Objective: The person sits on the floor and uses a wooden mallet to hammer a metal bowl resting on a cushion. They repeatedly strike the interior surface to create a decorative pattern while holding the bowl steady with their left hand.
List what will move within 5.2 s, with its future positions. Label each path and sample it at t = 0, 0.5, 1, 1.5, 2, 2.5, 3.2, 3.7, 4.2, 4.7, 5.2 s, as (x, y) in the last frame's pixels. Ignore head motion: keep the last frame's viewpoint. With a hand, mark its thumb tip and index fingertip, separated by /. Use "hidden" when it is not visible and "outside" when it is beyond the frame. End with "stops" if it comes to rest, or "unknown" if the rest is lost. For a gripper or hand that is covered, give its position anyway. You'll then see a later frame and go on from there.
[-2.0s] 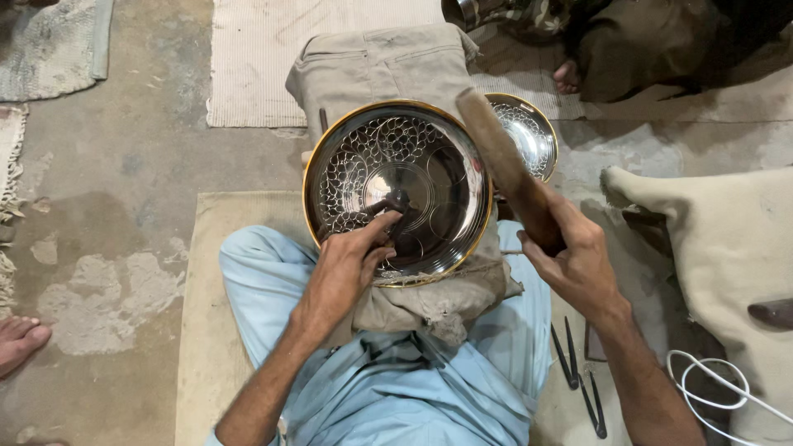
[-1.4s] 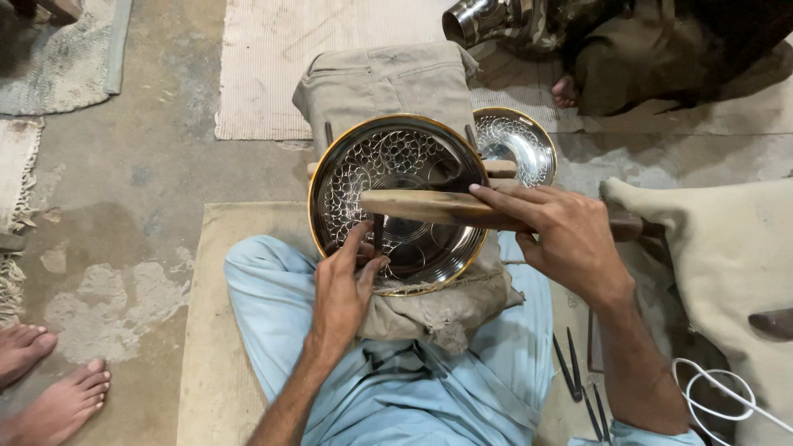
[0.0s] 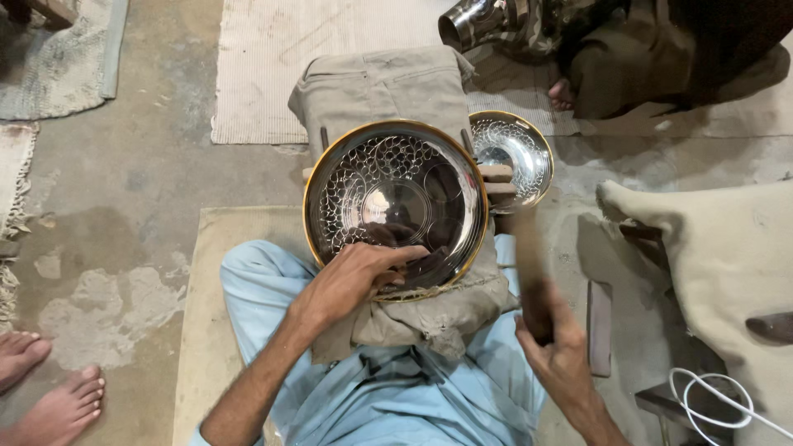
long wooden mallet stick: (534, 282) (525, 298) (528, 256) (483, 204) (441, 178) (428, 176) (472, 195) (488, 222) (541, 285) (515, 225) (504, 198)
small dark metal chisel: (406, 259) (376, 221) (375, 223) (358, 234) (354, 232) (347, 235) (363, 229) (381, 228) (407, 256) (384, 238) (389, 242)
left hand: (382, 277)/(425, 245) (377, 246)/(375, 205) (379, 249)/(379, 209) (369, 250)/(349, 216) (364, 251)/(344, 217) (366, 248)/(338, 220) (372, 248)/(354, 215) (382, 254)/(382, 216) (383, 269)/(421, 240) (393, 265)/(377, 221) (392, 268)/(389, 227)
right hand: (519, 320)/(545, 272) (524, 340)/(542, 284) (521, 303)/(547, 255) (495, 250)/(512, 196) (473, 206)/(452, 148) (469, 203)/(444, 150) (494, 202)/(458, 171) (509, 242)/(497, 202) (522, 295)/(553, 258) (530, 268)/(536, 216) (525, 248)/(520, 190)

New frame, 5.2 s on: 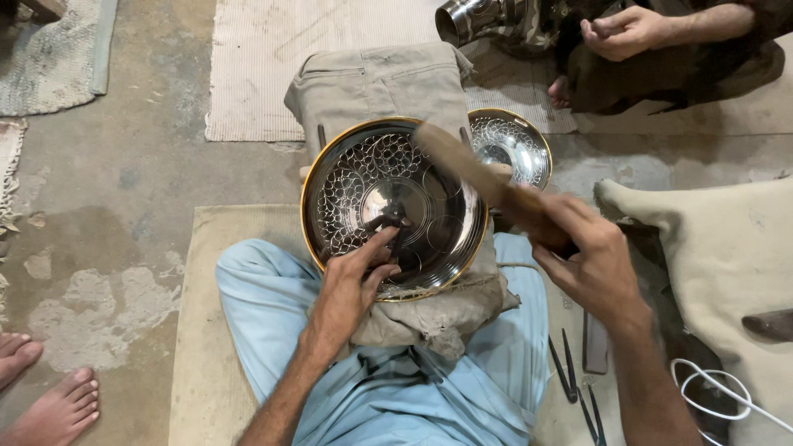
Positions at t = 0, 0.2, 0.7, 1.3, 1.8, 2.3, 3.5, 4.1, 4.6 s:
long wooden mallet stick: (508, 198) (498, 198) (485, 178) (501, 203) (477, 175) (490, 177) (515, 203) (527, 217) (540, 205)
small dark metal chisel: (392, 240) (387, 237) (378, 240) (375, 238) (377, 240) (387, 240) (381, 243) (391, 245) (412, 234)
left hand: (394, 267)/(391, 225) (391, 265)/(386, 223) (383, 267)/(372, 226) (390, 266)/(368, 226) (392, 267)/(371, 228) (388, 266)/(379, 227) (398, 267)/(375, 227) (403, 269)/(384, 227) (412, 252)/(418, 210)
right hand: (528, 248)/(525, 191) (532, 241)/(520, 181) (514, 218)/(497, 160) (510, 220)/(479, 177) (513, 208)/(491, 153) (526, 217)/(508, 154) (535, 220)/(495, 181) (539, 234)/(503, 195) (539, 258)/(569, 213)

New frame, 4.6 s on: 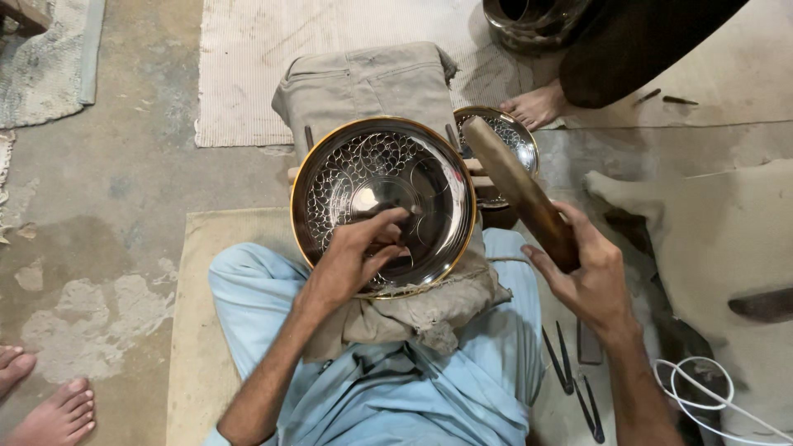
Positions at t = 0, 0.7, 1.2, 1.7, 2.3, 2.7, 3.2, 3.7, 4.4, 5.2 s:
long wooden mallet stick: (527, 198) (515, 255) (512, 221) (513, 211) (516, 209) (541, 235) (518, 234) (512, 261) (550, 250) (502, 150)
small dark metal chisel: (400, 232) (412, 246) (399, 235) (381, 235) (393, 232) (420, 245) (420, 233) (429, 243) (423, 239) (392, 222)
left hand: (401, 249)/(405, 208) (412, 260)/(435, 232) (405, 252)/(407, 217) (394, 252)/(375, 219) (400, 252)/(394, 215) (399, 266)/(433, 233) (409, 253)/(435, 219) (407, 258)/(444, 233) (389, 255)/(434, 228) (394, 242)/(395, 205)
right hand: (527, 251)/(555, 205) (534, 281)/(533, 241) (533, 236)/(517, 201) (527, 218)/(480, 184) (530, 223)/(492, 187) (531, 260)/(553, 214) (521, 276)/(535, 245) (522, 288)/(530, 260) (511, 271)/(523, 256) (514, 214)/(525, 148)

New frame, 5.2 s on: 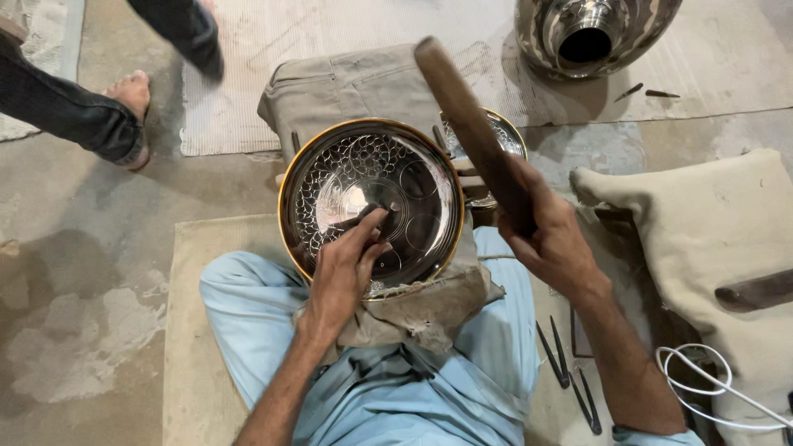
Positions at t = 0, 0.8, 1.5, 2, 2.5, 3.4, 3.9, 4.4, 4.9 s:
long wooden mallet stick: (483, 149) (400, 151) (406, 185) (444, 197) (455, 195) (467, 183) (484, 198) (503, 216) (505, 230)
small dark metal chisel: (379, 225) (357, 229) (345, 238) (345, 241) (347, 245) (376, 226) (390, 228) (406, 230) (400, 231)
left hand: (382, 245)/(382, 208) (369, 249)/(343, 216) (369, 251)/(339, 225) (369, 249)/(347, 238) (371, 250)/(345, 235) (384, 246)/(367, 211) (392, 249)/(390, 209) (396, 253)/(408, 212) (390, 253)/(397, 213)
right hand: (499, 211)/(505, 146) (451, 188)/(433, 131) (441, 196)/(407, 164) (477, 188)/(422, 168) (459, 201)/(419, 179) (496, 187)/(473, 152) (516, 209)/(506, 172) (527, 236)/(529, 194) (537, 255)/(523, 214)

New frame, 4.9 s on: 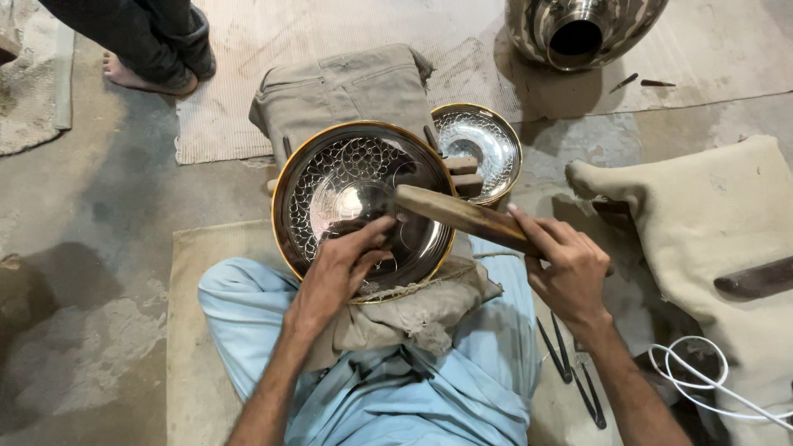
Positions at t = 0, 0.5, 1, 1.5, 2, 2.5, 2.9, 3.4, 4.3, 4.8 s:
long wooden mallet stick: (498, 228) (495, 232) (503, 215) (514, 204) (495, 173) (460, 180) (439, 187) (458, 191) (438, 187) (454, 185)
small dark metal chisel: (392, 232) (391, 233) (399, 239) (399, 241) (389, 234) (363, 237) (347, 244) (349, 242) (354, 241) (360, 238)
left hand: (383, 254)/(389, 214) (384, 259)/(391, 218) (386, 262)/(398, 224) (383, 267)/(400, 225) (378, 260)/(384, 221) (371, 258)/(353, 224) (367, 262)/(335, 233) (369, 262)/(338, 231) (372, 261)/(344, 233) (374, 261)/(350, 229)
right hand: (531, 252)/(515, 211) (521, 258)/(506, 214) (509, 252)/(514, 208) (507, 243)/(518, 205) (502, 227)/(505, 174) (490, 193)/(452, 158) (455, 196)/(422, 168) (469, 204)/(436, 179) (462, 193)/(435, 160) (487, 197)/(450, 161)

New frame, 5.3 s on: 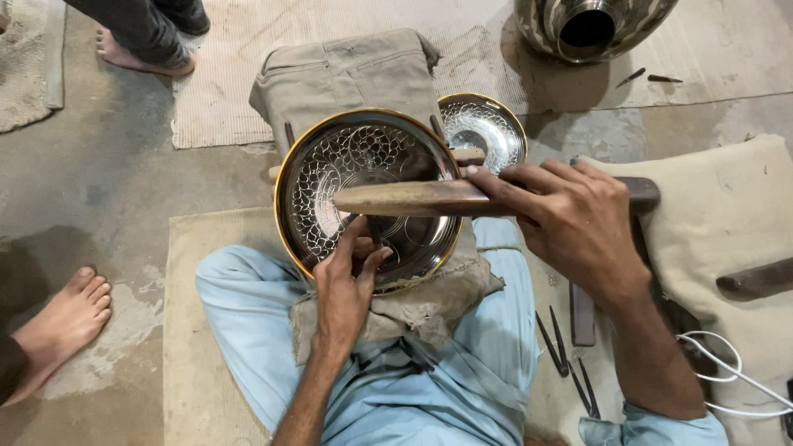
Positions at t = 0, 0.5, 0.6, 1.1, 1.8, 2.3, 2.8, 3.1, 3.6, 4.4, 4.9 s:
long wooden mallet stick: (493, 197) (496, 219) (507, 205) (533, 254) (506, 277) (532, 260) (492, 287) (513, 318) (512, 296) (516, 309) (502, 291)
small dark metal chisel: (373, 230) (392, 228) (398, 229) (412, 247) (416, 248) (424, 261) (421, 279) (422, 288) (423, 266) (423, 283) (415, 261)
left hand: (384, 253)/(364, 218) (392, 256)/(397, 212) (392, 256)/(400, 212) (385, 271)/(424, 232) (387, 263)/(431, 237) (401, 266)/(434, 248) (394, 266)/(436, 269) (396, 276)/(435, 279) (396, 258)/(438, 254) (387, 267)/(435, 269) (385, 260)/(430, 255)
right hand: (509, 205)/(472, 178) (520, 239)/(499, 196) (518, 240)/(527, 189) (523, 273)/(544, 235) (521, 293)/(523, 271) (493, 299)/(502, 295) (499, 279)/(510, 274) (505, 276)/(519, 280) (503, 275)/(519, 272) (502, 272)/(519, 268) (498, 276)/(512, 270)

